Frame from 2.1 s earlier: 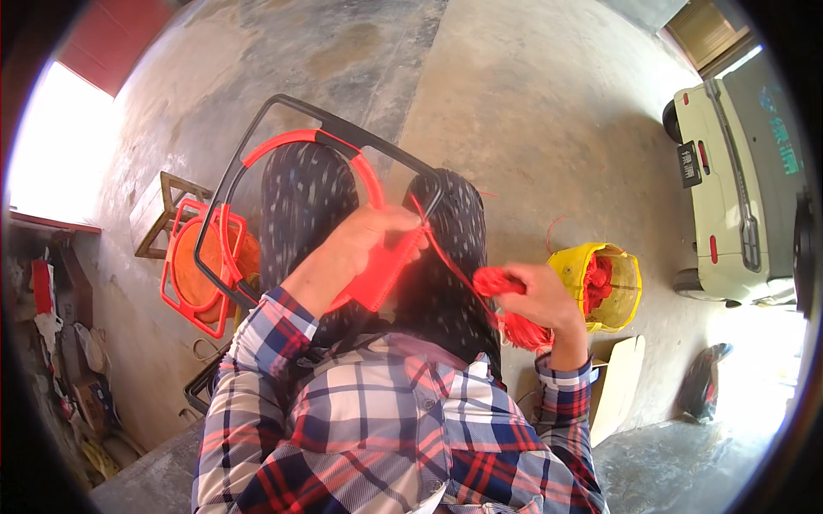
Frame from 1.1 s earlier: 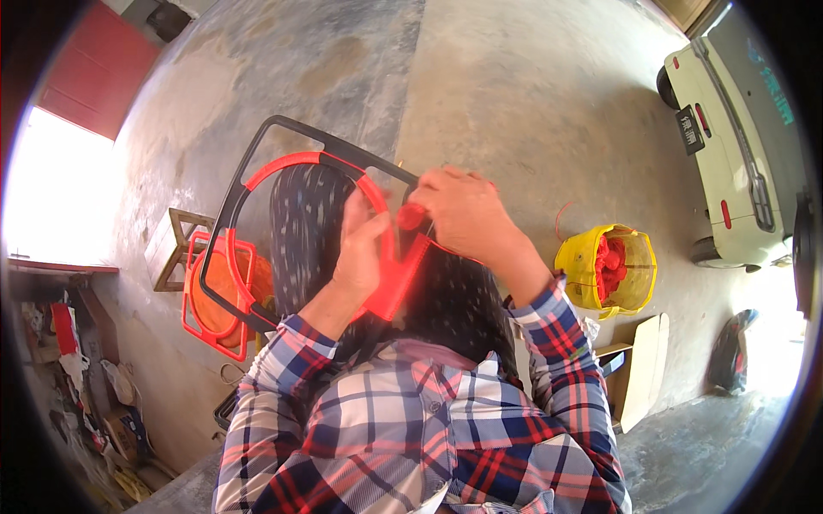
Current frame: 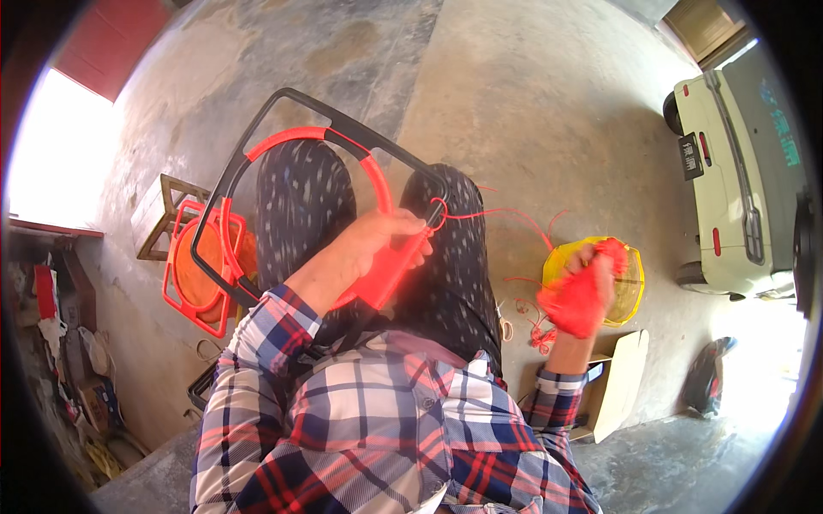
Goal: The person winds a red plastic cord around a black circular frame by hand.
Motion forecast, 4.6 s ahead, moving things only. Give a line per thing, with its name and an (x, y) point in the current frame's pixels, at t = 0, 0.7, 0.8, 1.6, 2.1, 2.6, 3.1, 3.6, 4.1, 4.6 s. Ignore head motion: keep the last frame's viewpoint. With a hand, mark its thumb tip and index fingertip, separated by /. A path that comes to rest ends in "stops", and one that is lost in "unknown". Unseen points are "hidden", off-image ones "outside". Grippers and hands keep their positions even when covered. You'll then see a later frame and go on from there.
bundle of red plastic cord: (581, 290) (529, 271) (566, 263) (464, 199) (539, 295) (520, 338) (500, 251) (415, 188) (476, 213) (583, 328)
left hand: (422, 221)/(424, 230) (425, 219)/(425, 228) (424, 221)/(424, 230) (435, 235)/(436, 245) (413, 215)/(414, 224) (411, 200)/(414, 217) (410, 219)/(419, 217) (382, 181)/(421, 191) (398, 193)/(426, 208) (417, 220)/(427, 221)
right hand: (605, 260)/(589, 250) (534, 251)/(531, 238) (564, 245)/(558, 231) (445, 201)/(457, 178) (548, 289)/(537, 284) (512, 317)/(511, 319) (517, 246)/(501, 224) (480, 183)/(471, 178) (495, 229)/(490, 221) (613, 342)/(603, 304)

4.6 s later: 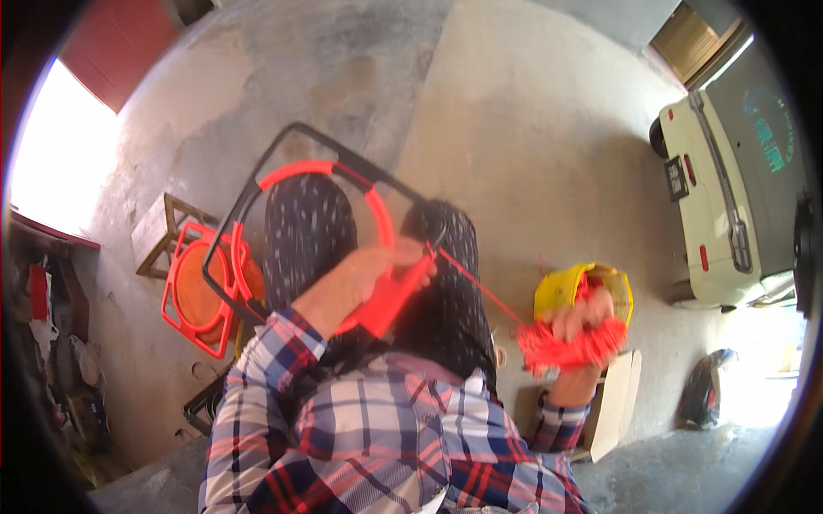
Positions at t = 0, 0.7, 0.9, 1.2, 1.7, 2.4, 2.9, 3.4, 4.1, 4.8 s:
black frame with ring, partly wrapped in red cord: (321, 236) (327, 237) (328, 235) (327, 236) (326, 235) (325, 234) (329, 232) (330, 232) (341, 234) (316, 240)
bundle of red plastic cord: (572, 344) (487, 265) (463, 245) (433, 234) (465, 246) (447, 260) (429, 256) (459, 256) (518, 275) (582, 277)
left hand: (417, 251)/(425, 252) (410, 246)/(420, 238) (393, 231)/(407, 220) (391, 225)/(408, 214) (384, 230)/(363, 198) (418, 250)/(439, 229) (431, 250)/(432, 238) (413, 234)/(412, 214) (435, 260)/(439, 267) (417, 243)/(419, 254)
right hand: (601, 355)/(590, 321) (505, 242)/(485, 230) (466, 233)/(472, 210) (429, 247)/(440, 221) (468, 236)/(474, 219) (440, 260)/(452, 233) (428, 262)/(428, 238) (441, 273)/(444, 249) (588, 270)/(554, 262) (639, 253)/(624, 233)

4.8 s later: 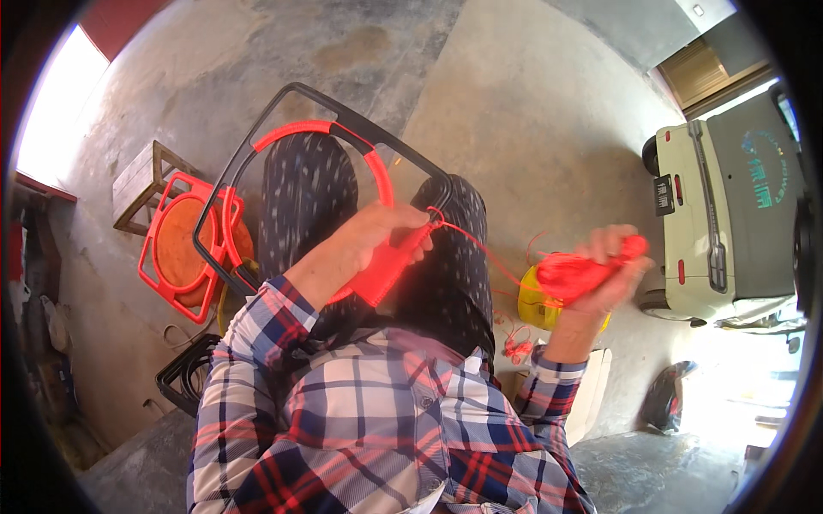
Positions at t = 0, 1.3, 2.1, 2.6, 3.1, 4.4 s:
black frame with ring, partly wrapped in red cord: (319, 203) (321, 201) (408, 129) (418, 187) (447, 205) (435, 210)
bundle of red plastic cord: (585, 270) (476, 295) (512, 306) (580, 357) (591, 327) (546, 289)
left hand: (426, 216)/(425, 228) (429, 205)/(435, 217) (485, 166)/(471, 165) (449, 193)/(439, 194) (450, 211)/(457, 188) (454, 191)/(447, 206)
right hand: (641, 255)/(629, 235) (477, 263)/(487, 250) (535, 288)/(524, 271) (624, 335)/(617, 310) (624, 345)/(618, 289) (569, 278)/(550, 273)

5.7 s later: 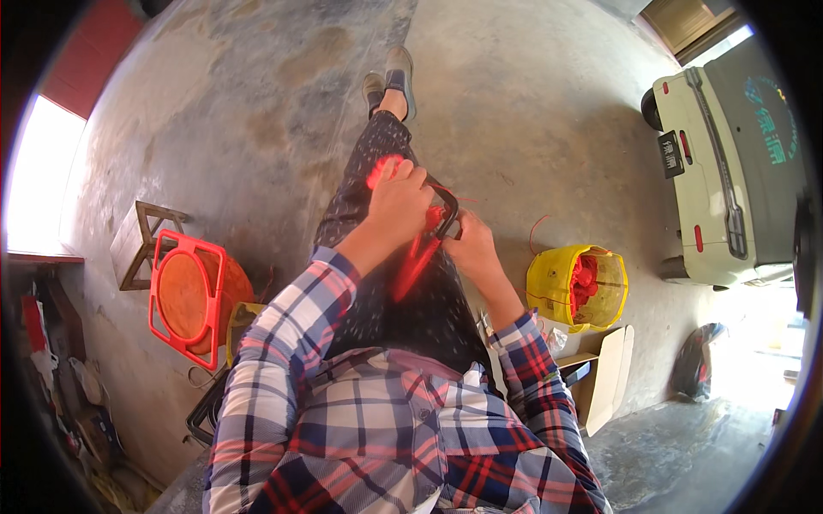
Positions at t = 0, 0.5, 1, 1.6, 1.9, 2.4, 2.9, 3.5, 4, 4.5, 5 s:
bundle of red plastic cord: (401, 190) (502, 242) (536, 393) (472, 272) (470, 297) (474, 234) (462, 233) (514, 346) (483, 287) (447, 199) (466, 213)
left hand: (419, 207)/(425, 198) (438, 255)/(433, 233) (447, 248)/(447, 231) (450, 245)/(450, 229) (450, 248)/(448, 226) (435, 194)/(440, 198) (457, 203)/(456, 211) (441, 219)/(439, 214) (481, 274)/(478, 251) (436, 201)/(447, 165) (435, 222)/(439, 195)
right hand: (441, 228)/(447, 209) (528, 252)/(526, 233) (610, 399)/(569, 369) (465, 261)/(462, 254) (460, 286)/(459, 288) (480, 242)/(479, 227) (460, 239)/(473, 208) (514, 336)/(509, 333) (508, 261)/(469, 258) (515, 236)/(480, 227) (479, 227)/(488, 214)

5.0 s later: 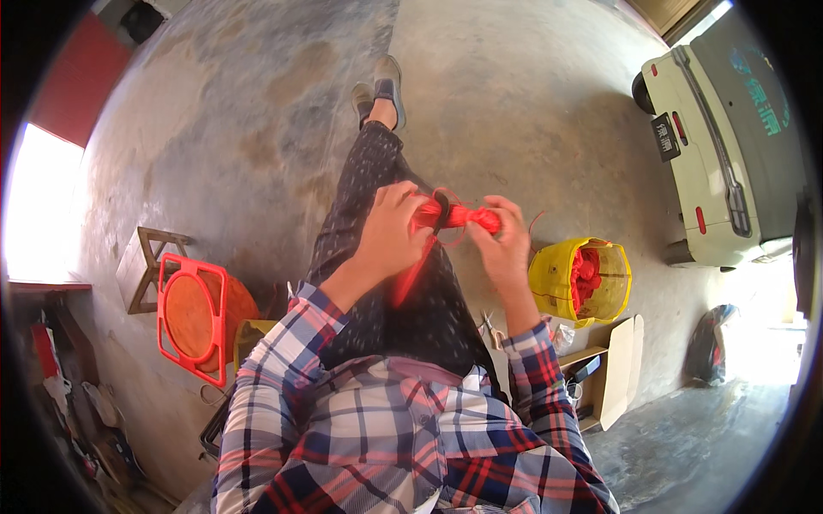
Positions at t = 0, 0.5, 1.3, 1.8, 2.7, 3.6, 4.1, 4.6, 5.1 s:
bundle of red plastic cord: (455, 216) (451, 389) (445, 235) (437, 229) (549, 323) (450, 199) (392, 190) (480, 216) (468, 373)
left hand: (425, 227)/(426, 200) (436, 247)/(430, 232) (420, 209)/(418, 214) (419, 203)/(409, 209) (429, 227)/(425, 225) (432, 213)/(455, 176) (406, 209)/(414, 202) (429, 240)/(425, 214) (441, 249)/(437, 229)
right hand: (470, 229)/(478, 214) (474, 406)/(431, 374) (436, 239)/(439, 218) (431, 238)/(441, 205) (573, 303)/(553, 310) (462, 211)/(442, 197) (446, 239)/(451, 208) (497, 223)/(500, 208) (483, 362)/(483, 342)

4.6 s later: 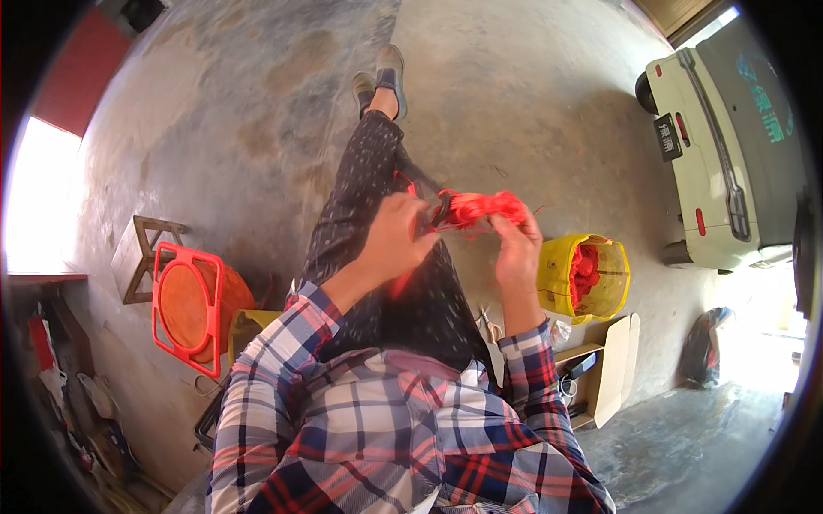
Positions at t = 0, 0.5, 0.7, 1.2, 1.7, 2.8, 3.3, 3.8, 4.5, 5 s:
bundle of red plastic cord: (481, 209) (468, 368) (557, 366) (448, 218) (442, 215) (556, 334) (525, 312) (432, 221) (493, 292) (548, 488)
left hand: (429, 232)/(425, 205) (440, 241)/(437, 221) (437, 227)/(429, 209) (418, 185)/(423, 206) (432, 195)/(431, 204) (431, 206)/(429, 216) (422, 232)/(417, 226) (426, 218)/(436, 200) (436, 240)/(431, 221) (438, 237)/(437, 226)
right hand: (498, 216)/(502, 202) (483, 357)/(483, 337) (584, 371)/(590, 350) (437, 220)/(440, 205) (438, 228)/(445, 204) (587, 306)/(565, 324) (541, 289)/(521, 290) (499, 241)/(466, 239) (544, 310)/(530, 290) (603, 478)/(560, 482)

